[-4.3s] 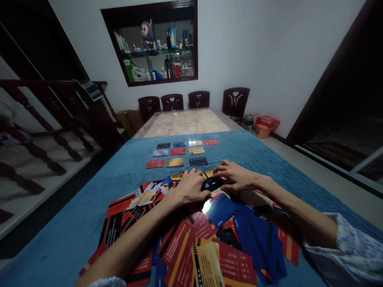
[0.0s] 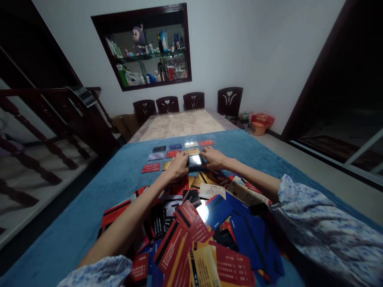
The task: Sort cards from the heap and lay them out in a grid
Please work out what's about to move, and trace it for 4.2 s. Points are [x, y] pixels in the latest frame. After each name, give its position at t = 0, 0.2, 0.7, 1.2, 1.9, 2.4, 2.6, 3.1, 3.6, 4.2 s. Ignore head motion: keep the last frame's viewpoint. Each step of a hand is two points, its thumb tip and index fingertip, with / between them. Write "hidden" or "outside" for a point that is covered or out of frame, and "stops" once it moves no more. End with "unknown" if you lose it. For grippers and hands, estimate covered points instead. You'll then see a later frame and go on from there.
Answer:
blue card: [214, 211] [214, 211] [214, 211] [214, 211] [214, 211] [214, 211] [214, 211] [214, 211] [216, 206] [217, 199]
left hand: [186, 168]/[189, 161] [185, 167]/[189, 161] [185, 169]/[188, 167] [185, 169]/[189, 166] [187, 168]/[191, 165] [188, 171]/[193, 168] [191, 173]/[196, 171] [205, 197]/[207, 191] [207, 210]/[207, 199] [206, 197]/[209, 198]
right hand: [203, 167]/[200, 158] [203, 166]/[200, 158] [203, 168]/[201, 163] [203, 167]/[201, 163] [202, 167]/[199, 159] [211, 166]/[205, 162] [216, 171]/[210, 170] [221, 206]/[214, 197] [224, 210]/[214, 198] [227, 208]/[218, 191]

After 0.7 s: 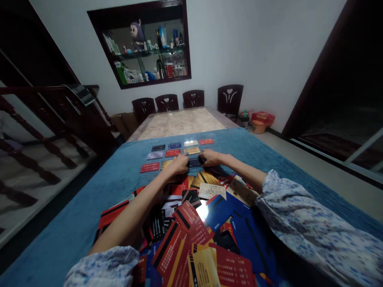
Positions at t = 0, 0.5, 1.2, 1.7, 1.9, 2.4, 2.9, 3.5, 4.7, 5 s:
blue card: [214, 211] [214, 211] [214, 211] [214, 211] [214, 211] [214, 211] [216, 207] [218, 199] [216, 185] [216, 181]
left hand: [185, 168]/[188, 166] [185, 168]/[189, 166] [187, 168]/[191, 164] [187, 170]/[193, 167] [191, 173]/[196, 170] [205, 198]/[207, 192] [207, 211]/[207, 200] [206, 197]/[209, 198] [204, 187]/[204, 195] [202, 186]/[205, 194]
right hand: [203, 167]/[201, 162] [203, 167]/[201, 162] [203, 166]/[199, 158] [211, 165]/[205, 161] [216, 171]/[211, 170] [222, 208]/[214, 197] [225, 211]/[214, 199] [228, 209]/[218, 191] [225, 187]/[222, 188] [226, 182]/[223, 185]

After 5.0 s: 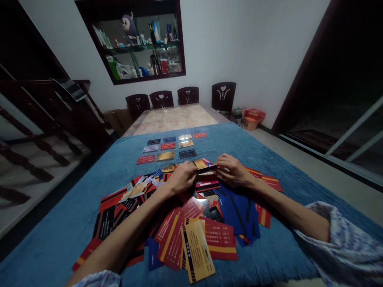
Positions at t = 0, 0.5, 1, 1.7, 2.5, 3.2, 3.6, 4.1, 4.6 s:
blue card: [206, 169] [206, 166] [204, 165] [203, 165] [205, 169] [206, 166] [204, 167] [203, 168] [199, 167]
left hand: [195, 173]/[197, 180] [200, 170]/[207, 167] [197, 167]/[203, 166] [195, 169]/[196, 169] [193, 175]/[201, 166] [194, 173]/[198, 163] [194, 176]/[198, 161] [193, 178]/[195, 166] [192, 175]/[192, 164]
right hand: [215, 169]/[213, 172] [210, 166]/[209, 167] [212, 166]/[210, 165] [214, 166]/[209, 165] [213, 167]/[207, 163] [212, 172]/[204, 158] [211, 173]/[206, 158] [208, 174]/[204, 161] [206, 171]/[202, 160]

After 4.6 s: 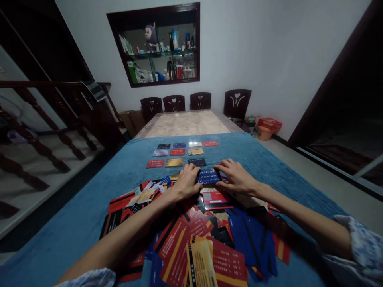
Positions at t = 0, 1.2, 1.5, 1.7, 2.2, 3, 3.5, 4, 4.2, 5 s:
blue card: [208, 176] [190, 155] [187, 151] [185, 149] [179, 144] stops
left hand: [201, 185]/[202, 173] [184, 164]/[187, 156] [181, 159]/[184, 151] [179, 156]/[181, 150] [174, 151]/[177, 146] [174, 150]/[176, 147] [174, 151]/[176, 148] [176, 148]/[178, 145] [175, 146]/[178, 144] [191, 161]/[196, 160]
right hand: [216, 183]/[213, 170] [198, 163]/[196, 155] [194, 159]/[193, 152] [192, 156]/[190, 149] [186, 150]/[185, 145] [184, 149]/[184, 145] [185, 148]/[184, 146] [186, 147]/[186, 143] [191, 145]/[190, 144] [212, 157]/[211, 159]

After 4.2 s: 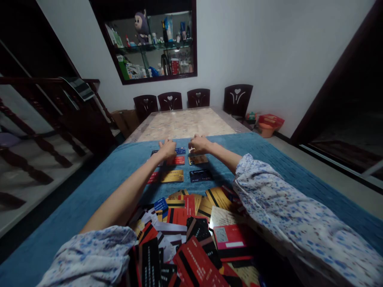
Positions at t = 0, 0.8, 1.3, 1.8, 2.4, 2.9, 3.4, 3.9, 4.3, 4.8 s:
red card: [233, 242] [233, 242] [233, 242] [233, 242] [233, 235] [231, 229] [233, 227] [232, 216] [226, 207] [223, 200]
left hand: [172, 154]/[176, 150] [194, 175]/[199, 172] [211, 202]/[215, 200] [221, 226]/[220, 232] [239, 270]/[227, 245] [232, 252]/[223, 237] [225, 243]/[225, 239] [223, 218]/[223, 223] [212, 210]/[222, 209] [208, 210]/[222, 196]
right hand: [192, 152]/[190, 150] [220, 169]/[218, 171] [236, 194]/[235, 195] [240, 224]/[239, 221] [248, 253]/[241, 231] [243, 240]/[234, 223] [248, 252]/[237, 227] [246, 221]/[235, 217] [242, 209]/[231, 200] [238, 207]/[225, 194]

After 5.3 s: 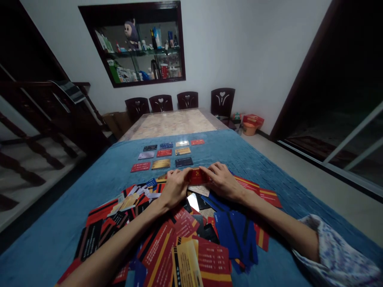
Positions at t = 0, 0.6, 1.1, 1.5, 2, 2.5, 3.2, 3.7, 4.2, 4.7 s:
red card: [196, 177] [199, 173] [202, 165] [201, 155] [199, 145] [198, 141] stops
left hand: [185, 181]/[193, 172] [188, 182]/[194, 168] [191, 173]/[196, 162] [191, 162]/[195, 154] [191, 152]/[194, 148] [192, 146]/[193, 144] [192, 146]/[193, 146] [192, 146]/[193, 145] [192, 146]/[194, 145] [193, 144]/[195, 143]
right hand: [205, 182]/[198, 168] [206, 179]/[201, 165] [208, 171]/[204, 158] [207, 160]/[204, 151] [205, 150]/[204, 147] [204, 145]/[203, 143] [203, 145]/[202, 143] [203, 145]/[202, 144] [203, 144]/[200, 142] [205, 143]/[202, 140]

